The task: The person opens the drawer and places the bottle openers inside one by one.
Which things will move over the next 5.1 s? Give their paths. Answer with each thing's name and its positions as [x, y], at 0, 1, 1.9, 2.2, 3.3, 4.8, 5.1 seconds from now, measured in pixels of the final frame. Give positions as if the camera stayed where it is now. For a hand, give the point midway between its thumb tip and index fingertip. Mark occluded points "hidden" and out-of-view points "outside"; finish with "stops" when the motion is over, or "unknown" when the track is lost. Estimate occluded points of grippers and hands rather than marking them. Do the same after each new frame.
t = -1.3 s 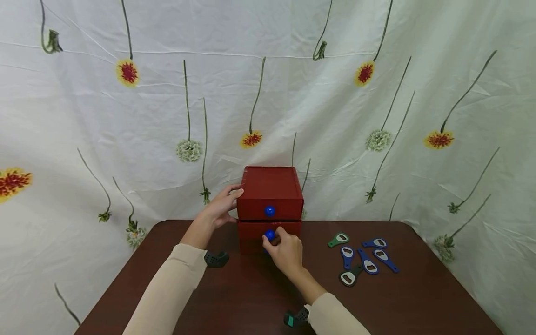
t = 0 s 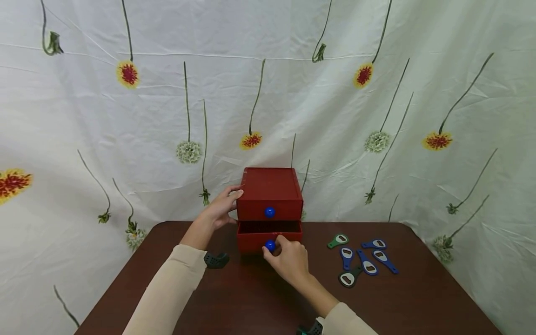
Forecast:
red drawer with blue knob: [270, 237] [269, 242] [269, 248] [269, 251] [269, 257] stops
right hand: [259, 250] [259, 259] [259, 269] [259, 273] [260, 289] [307, 241] [312, 247]

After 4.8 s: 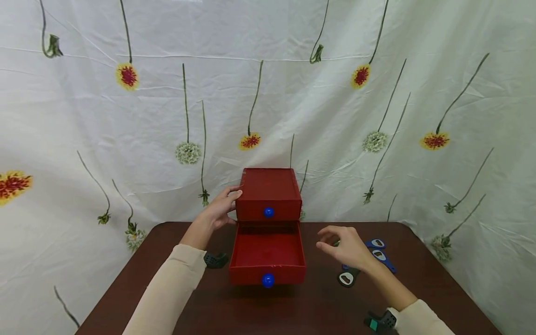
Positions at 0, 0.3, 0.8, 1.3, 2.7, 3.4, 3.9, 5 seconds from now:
black bottle opener: [348, 277] [348, 277] [347, 276] [347, 275] [328, 241] [303, 233] [269, 239] [259, 238]
right hand: [305, 240] [311, 247] [321, 271] [329, 278] [310, 244] [283, 238] [252, 244] [247, 235]

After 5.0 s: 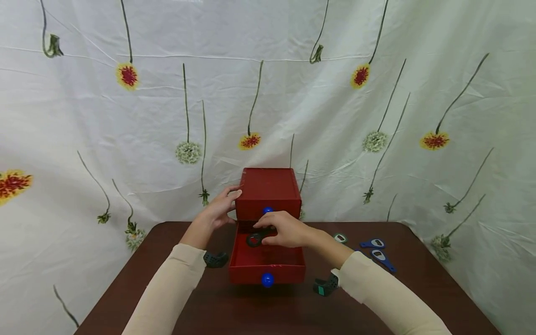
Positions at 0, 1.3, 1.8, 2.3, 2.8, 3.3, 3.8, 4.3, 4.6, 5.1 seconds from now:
blue bottle opener: [343, 255] [343, 255] [343, 255] [343, 255] [342, 253] [342, 253] [341, 252] [340, 241] [337, 236] [320, 230]
right hand: [247, 234] [298, 226] [316, 231] [323, 241] [324, 246] [325, 248] [325, 249] [323, 239] [317, 233] [300, 229]

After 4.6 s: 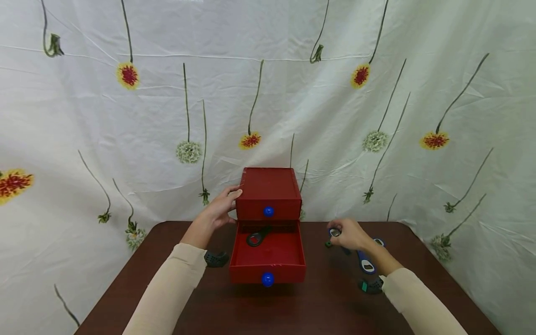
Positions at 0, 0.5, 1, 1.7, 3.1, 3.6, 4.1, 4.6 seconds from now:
blue bottle opener: [338, 235] [320, 229] [294, 229] [276, 239] [281, 245] stops
right hand: [318, 233] [300, 228] [275, 230] [258, 240] [288, 231] [301, 230] [318, 234] [329, 237]

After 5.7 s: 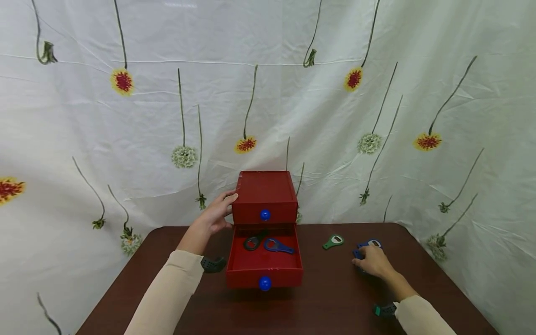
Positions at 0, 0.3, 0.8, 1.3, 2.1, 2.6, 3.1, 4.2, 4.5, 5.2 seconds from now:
blue bottle opener: [360, 258] [359, 256] [357, 249] [342, 242] [310, 230] [283, 235] [264, 240] [263, 248] stops
right hand: [345, 256] [345, 255] [341, 247] [327, 240] [295, 230] [269, 236] [250, 242] [250, 244] [253, 251] [255, 289]

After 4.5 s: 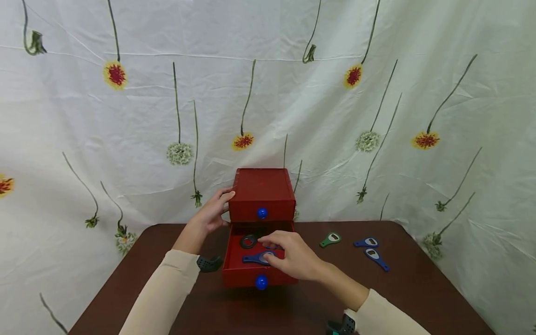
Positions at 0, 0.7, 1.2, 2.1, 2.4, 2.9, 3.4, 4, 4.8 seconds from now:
red drawer with blue knob: [261, 260] [261, 260] [262, 259] [262, 251] [262, 249] [262, 245] [262, 239] [262, 232] [261, 231]
right hand: [250, 250] [252, 289] [251, 286] [251, 270] [251, 266] [251, 259] [251, 250] [251, 240] [252, 237]

